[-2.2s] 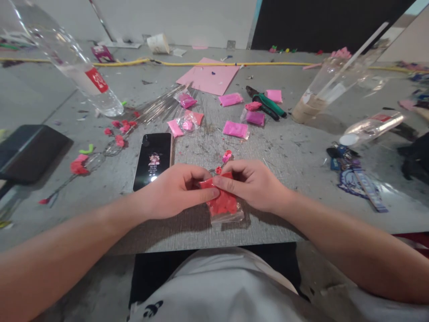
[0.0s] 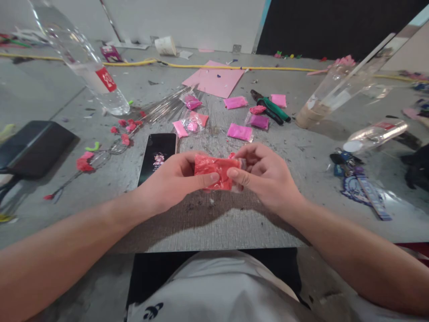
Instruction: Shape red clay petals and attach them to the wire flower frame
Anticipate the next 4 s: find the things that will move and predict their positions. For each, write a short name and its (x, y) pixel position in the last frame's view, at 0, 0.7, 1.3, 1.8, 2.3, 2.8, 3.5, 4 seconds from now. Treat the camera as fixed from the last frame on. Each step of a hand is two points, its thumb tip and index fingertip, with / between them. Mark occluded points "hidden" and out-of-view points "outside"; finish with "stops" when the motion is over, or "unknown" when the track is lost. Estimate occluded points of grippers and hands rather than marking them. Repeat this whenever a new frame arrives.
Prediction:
bag of red clay: (218, 173) (214, 181) (214, 184) (219, 185) (226, 185) (233, 189) (231, 184) (231, 194)
left hand: (223, 175)/(218, 173) (220, 168)/(227, 172) (221, 170)/(230, 171) (222, 172)/(230, 172) (219, 175)/(217, 176) (222, 182)/(219, 187) (217, 178)/(217, 183) (213, 186)/(214, 193)
right hand: (226, 173)/(236, 164) (227, 176)/(221, 165) (225, 183)/(217, 172) (231, 181)/(224, 178) (226, 177)/(231, 172) (228, 185)/(230, 171) (225, 180)/(241, 166) (227, 193)/(237, 172)

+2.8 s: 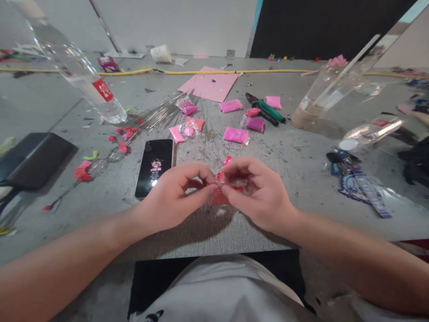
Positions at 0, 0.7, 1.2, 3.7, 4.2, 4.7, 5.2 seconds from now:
bag of red clay: (226, 194) (223, 189) (223, 199) (274, 144) stops
clear plastic cup with straw: (322, 97) (322, 97) (322, 97) (222, 220) hidden hidden hidden
left hand: (218, 186)/(214, 191) (213, 182)/(213, 187) (209, 191)/(209, 198) (173, 149)/(151, 128) (177, 156)/(154, 127) (168, 140)/(147, 125) (162, 155)/(154, 130)
right hand: (223, 190)/(224, 175) (220, 185)/(235, 170) (221, 198)/(231, 175) (219, 232)/(209, 182) (234, 288)/(202, 234) (243, 275)/(208, 238) (238, 268)/(206, 232)

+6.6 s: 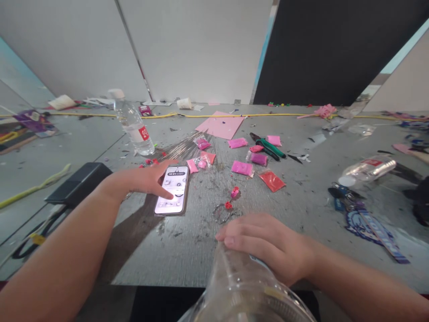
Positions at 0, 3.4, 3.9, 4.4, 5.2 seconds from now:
clear plastic cup with straw: (247, 291) (312, 143) stops
left hand: (174, 198)/(177, 162) (176, 156)/(169, 154) (190, 177)/(172, 160) (188, 184)/(172, 161) (187, 182)/(172, 161)
right hand: (249, 280)/(223, 246) (226, 230)/(224, 234) (229, 236)/(227, 239) (247, 173)/(244, 175) (207, 155)/(207, 150)

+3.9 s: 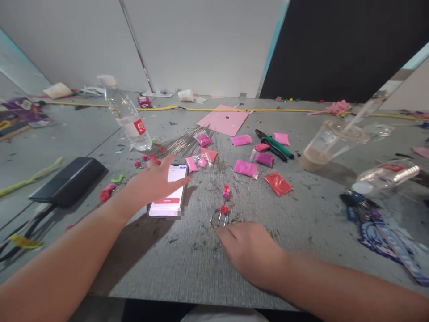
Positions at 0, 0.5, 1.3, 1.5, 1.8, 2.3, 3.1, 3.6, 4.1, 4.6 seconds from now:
bag of coral-pink clay: (210, 156) (210, 156) (209, 156) (213, 156) (220, 150) (215, 172) (218, 214) (222, 196) (259, 172) (250, 182)
left hand: (188, 177)/(170, 157) (186, 185)/(170, 159) (185, 182)/(170, 158) (186, 181)/(171, 158) (187, 180)/(170, 158) (203, 185)/(205, 173) (217, 217)/(219, 216) (192, 176)/(179, 155) (187, 178)/(178, 157) (204, 189)/(201, 174)
right hand: (229, 243)/(226, 247) (252, 177)/(248, 178) (208, 154)/(208, 148) (211, 147)/(212, 140) (221, 150)/(218, 141) (215, 178)/(221, 167) (225, 217)/(223, 216) (244, 186)/(245, 196) (261, 169)/(260, 174) (249, 188)/(253, 196)

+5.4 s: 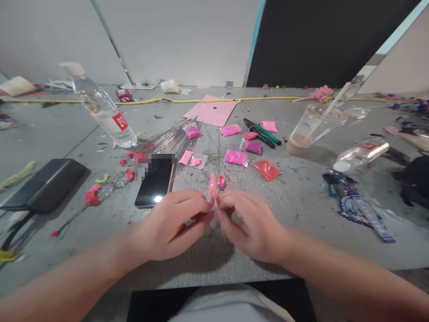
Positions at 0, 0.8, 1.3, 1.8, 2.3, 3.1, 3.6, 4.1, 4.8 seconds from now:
bag of coral-pink clay: (214, 190) (202, 194) (202, 197) (198, 191) (195, 179) (184, 176) stops
wire flower frame with clay petals: (221, 184) (221, 184) (221, 184) (221, 184) (221, 184) (217, 199) (214, 196) (207, 184) (208, 184)
small piece of coral-pink clay: hidden hidden hidden (222, 191) (227, 185) (230, 181) (236, 169) (220, 185) hidden
left hand: (204, 215)/(201, 227) (210, 204)/(207, 189) (212, 205)/(208, 196) (208, 196)/(201, 189) (200, 180)/(196, 172) (221, 224)/(207, 202) (201, 212)/(210, 192) (194, 193)/(207, 179) (223, 221)/(223, 224)
right hand: (223, 212)/(225, 218) (229, 199)/(222, 204) (215, 209)/(208, 206) (224, 188)/(222, 193) (228, 182)/(228, 179) (228, 177)/(232, 178) (238, 168)/(234, 173) (222, 189)/(217, 193) (227, 208)/(228, 212)

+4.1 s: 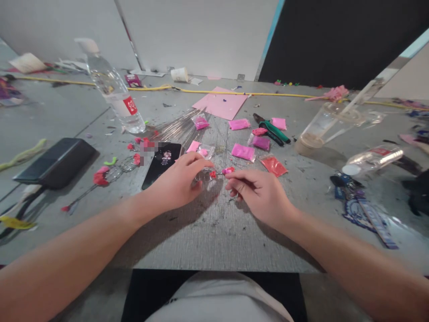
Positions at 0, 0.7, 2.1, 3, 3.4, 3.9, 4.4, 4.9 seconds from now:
small piece of coral-pink clay: (228, 176) hidden (227, 208) (224, 203) (224, 204) (224, 203) (223, 192) (227, 194)
left hand: (200, 182)/(214, 170) (227, 211)/(227, 215) (225, 209)/(229, 210) (227, 205)/(224, 207) (225, 206)/(224, 209) (225, 206)/(224, 209) (225, 193)/(227, 194) (229, 195)/(228, 201)
right hand: (230, 180)/(224, 183) (232, 199)/(232, 203) (236, 192)/(239, 200) (230, 190)/(231, 196) (228, 192)/(233, 190) (230, 186)/(237, 185) (232, 194)/(235, 189) (232, 200)/(228, 194)

